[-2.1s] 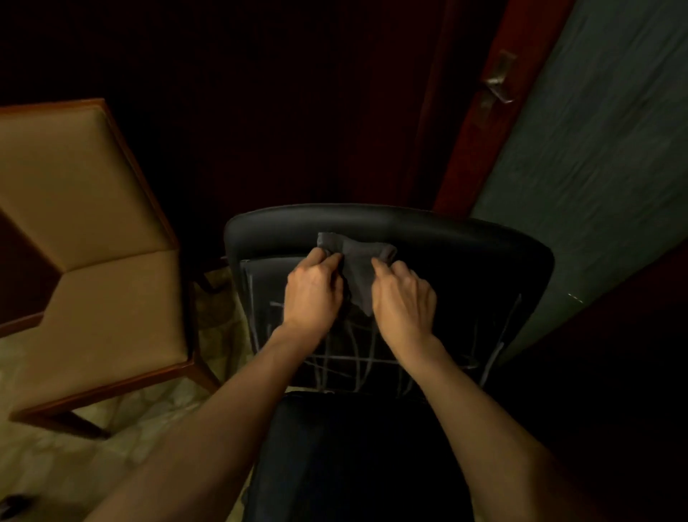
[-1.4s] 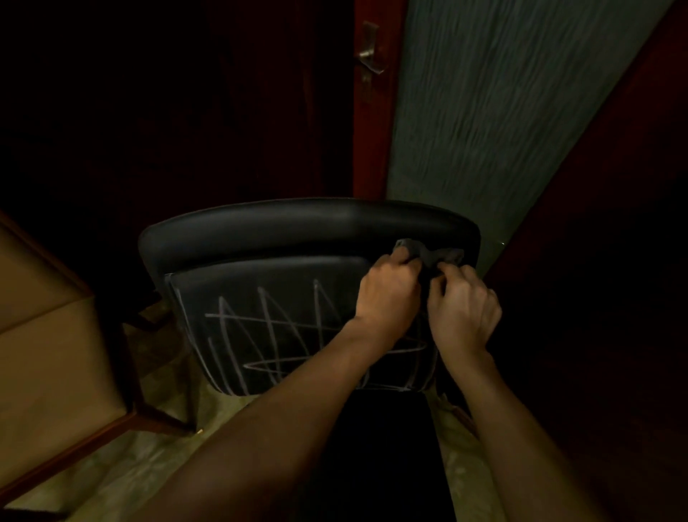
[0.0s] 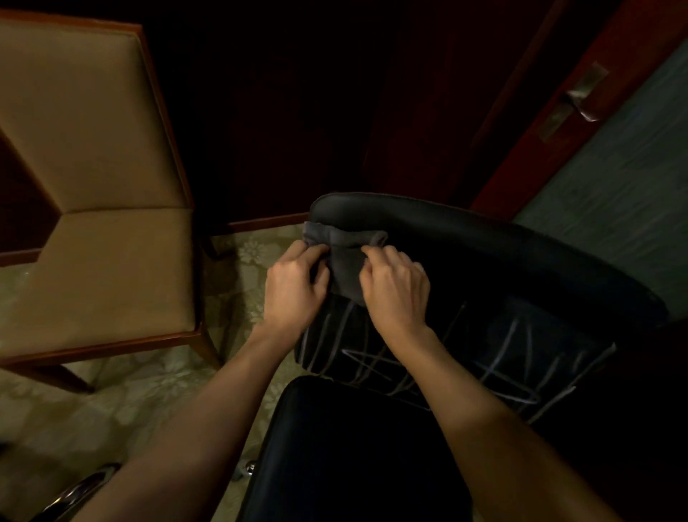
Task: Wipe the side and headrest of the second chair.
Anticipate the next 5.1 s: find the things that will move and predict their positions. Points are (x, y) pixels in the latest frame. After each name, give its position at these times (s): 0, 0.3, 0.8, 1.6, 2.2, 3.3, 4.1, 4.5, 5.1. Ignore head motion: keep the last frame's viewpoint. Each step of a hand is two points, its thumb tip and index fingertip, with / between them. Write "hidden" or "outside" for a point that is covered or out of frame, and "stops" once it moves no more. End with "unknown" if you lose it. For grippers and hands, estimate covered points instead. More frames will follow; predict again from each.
gray cleaning cloth: (344, 256) (350, 265) (351, 258) (367, 324) (407, 342) (471, 333) (535, 336) (523, 375) (555, 377)
left hand: (321, 264)/(324, 247) (332, 264)/(329, 259) (336, 249)/(326, 252) (350, 314)/(346, 315) (389, 327)/(385, 329) (460, 333)/(452, 310) (514, 337)/(510, 325) (510, 372)/(500, 356) (541, 373)/(529, 356)
right hand: (369, 267)/(370, 252) (372, 268)/(378, 260) (370, 258)/(379, 253) (384, 322)/(390, 321) (426, 341)/(429, 337) (474, 359)/(501, 344) (551, 356)/(566, 350) (540, 395)/(553, 394) (581, 396)/(583, 393)

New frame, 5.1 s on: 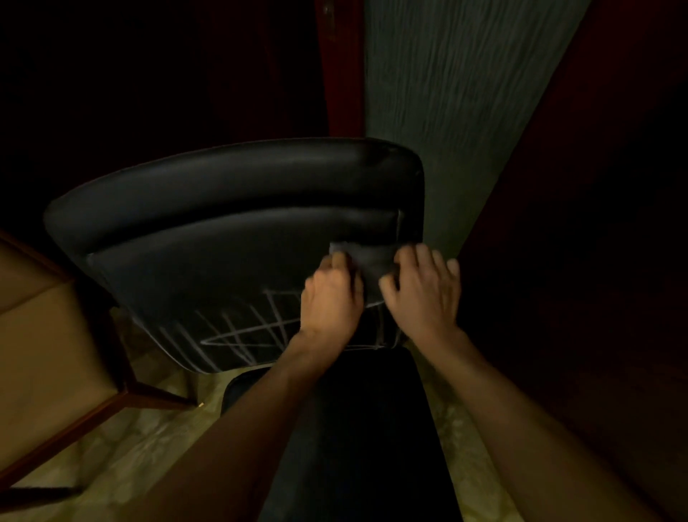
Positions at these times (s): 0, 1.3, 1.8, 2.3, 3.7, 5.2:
gray cleaning cloth: (372, 268) (287, 221) (213, 246) (179, 246) (192, 327) (148, 282)
left hand: (356, 271)/(346, 260) (268, 233)/(263, 229) (193, 256)/(187, 251) (164, 254)/(158, 249) (167, 318)/(180, 310) (115, 293)/(85, 276)
right hand: (393, 274)/(405, 269) (310, 230)/(318, 217) (237, 257)/(242, 244) (197, 246)/(208, 232) (209, 311)/(198, 307) (176, 277)/(171, 253)

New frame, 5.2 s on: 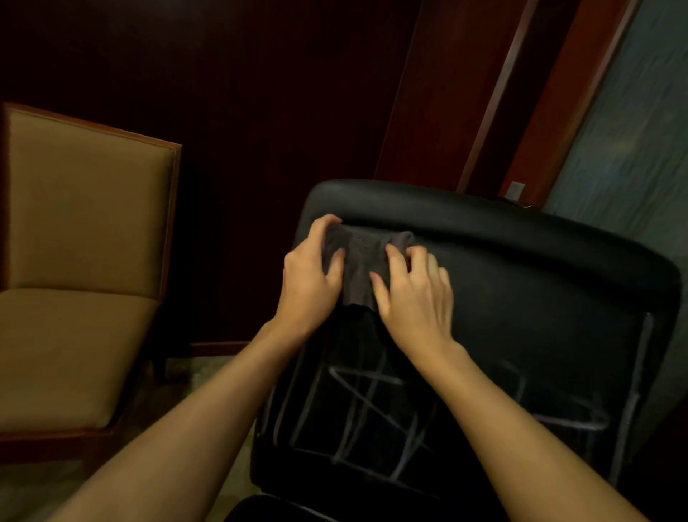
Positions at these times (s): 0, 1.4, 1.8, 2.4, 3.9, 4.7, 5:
gray cleaning cloth: (363, 262) (364, 301) (345, 373) (335, 395) (467, 342) (493, 414) (544, 363)
left hand: (338, 250)/(338, 220) (346, 301)/(343, 296) (331, 370)/(328, 366) (319, 383)/(317, 380) (448, 335)/(443, 334) (476, 407)/(467, 403) (525, 352)/(519, 349)
right hand: (379, 276)/(396, 251) (383, 305)/(396, 293) (364, 395)/(376, 376) (350, 386)/(357, 367) (480, 360)/(499, 343) (516, 406)/(520, 393) (563, 370)/(574, 358)

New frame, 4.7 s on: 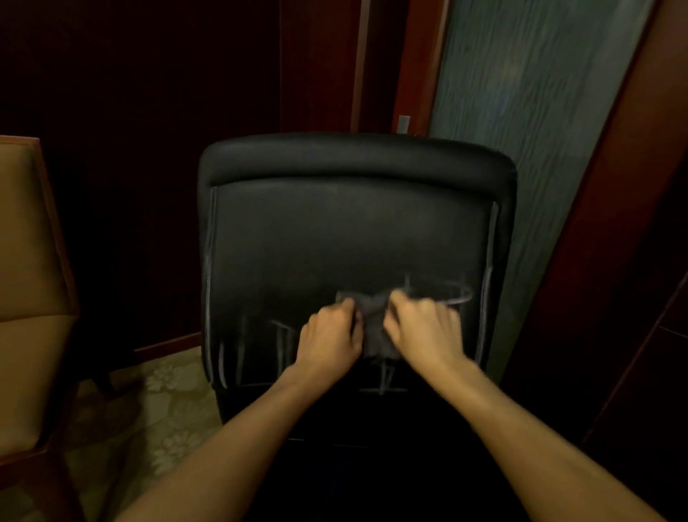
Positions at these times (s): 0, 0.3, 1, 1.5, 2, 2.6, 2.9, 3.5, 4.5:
gray cleaning cloth: (374, 320) (408, 266) (431, 343) (437, 335) (450, 305) (439, 351) (445, 314) (392, 295) (329, 275)
left hand: (360, 317)/(354, 316) (390, 261)/(387, 260) (412, 332)/(408, 328) (420, 328)/(417, 319) (433, 298)/(428, 295) (427, 344)/(421, 339) (427, 315)/(423, 314) (374, 297)/(371, 293) (308, 282)/(305, 281)
right hand: (389, 307)/(395, 296) (421, 267)/(430, 255) (439, 339)/(451, 324) (444, 356)/(460, 336) (466, 307)/(474, 296) (452, 351)/(460, 334) (461, 311)/(470, 303) (407, 293)/(418, 281) (346, 266)/(355, 261)

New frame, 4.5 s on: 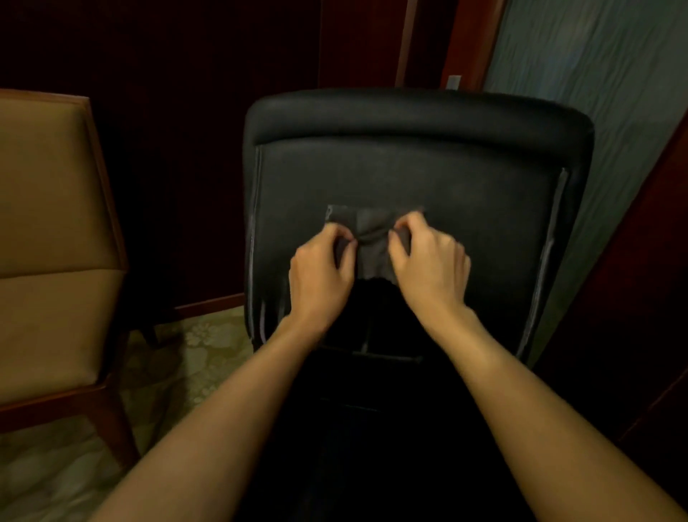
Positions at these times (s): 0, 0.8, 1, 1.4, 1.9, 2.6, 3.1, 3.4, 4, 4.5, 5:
gray cleaning cloth: (373, 239) (328, 311) (320, 280) (297, 334) (285, 352) (297, 359) (299, 365) (334, 328) (362, 355) (394, 350) (439, 350)
left hand: (351, 246)/(348, 245) (320, 316)/(313, 312) (309, 288)/(300, 287) (286, 336)/(284, 335) (272, 351)/(271, 350) (285, 363)/(284, 362) (290, 369)/(289, 371) (320, 327)/(319, 328) (349, 359)/(348, 359) (380, 348)/(375, 347) (424, 337)/(419, 332)
right hand: (393, 230)/(401, 226) (343, 310)/(346, 292) (332, 280)/(340, 265) (313, 323)/(316, 319) (296, 343)/(298, 326) (308, 372)/(317, 356) (314, 371)/(314, 354) (345, 331)/(356, 320) (372, 356)/(381, 349) (404, 358)/(415, 352) (444, 359)/(450, 361)

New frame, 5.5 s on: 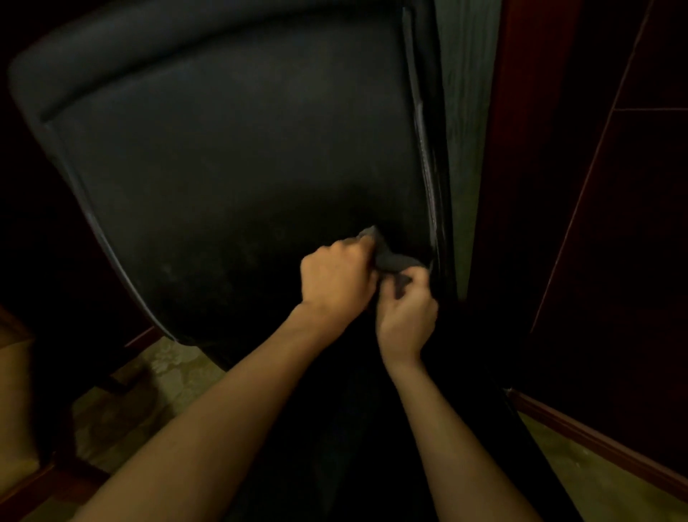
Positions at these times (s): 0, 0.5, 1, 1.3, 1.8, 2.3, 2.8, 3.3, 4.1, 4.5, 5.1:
gray cleaning cloth: (388, 262) (415, 269) (414, 279) (295, 312) (343, 285) (136, 446) (79, 497) (9, 481) outside (114, 487) (93, 470)
left hand: (373, 261)/(368, 250) (413, 271)/(398, 257) (408, 283)/(403, 265) (281, 318)/(285, 291) (322, 290)/(323, 271) (108, 476)/(95, 476) (89, 508)/(81, 520) (28, 485)/(22, 508) (12, 478)/(13, 494) (118, 499)/(116, 499) (115, 470)/(109, 474)
right hand: (390, 276)/(397, 275) (419, 280)/(406, 282) (411, 295)/(410, 295) (307, 314)/(301, 314) (353, 300)/(345, 292) (152, 435)/(154, 432) (74, 494)/(93, 471) (0, 463)/(11, 439) outside/(10, 428) (142, 472)/(122, 466) (86, 461)/(77, 453)

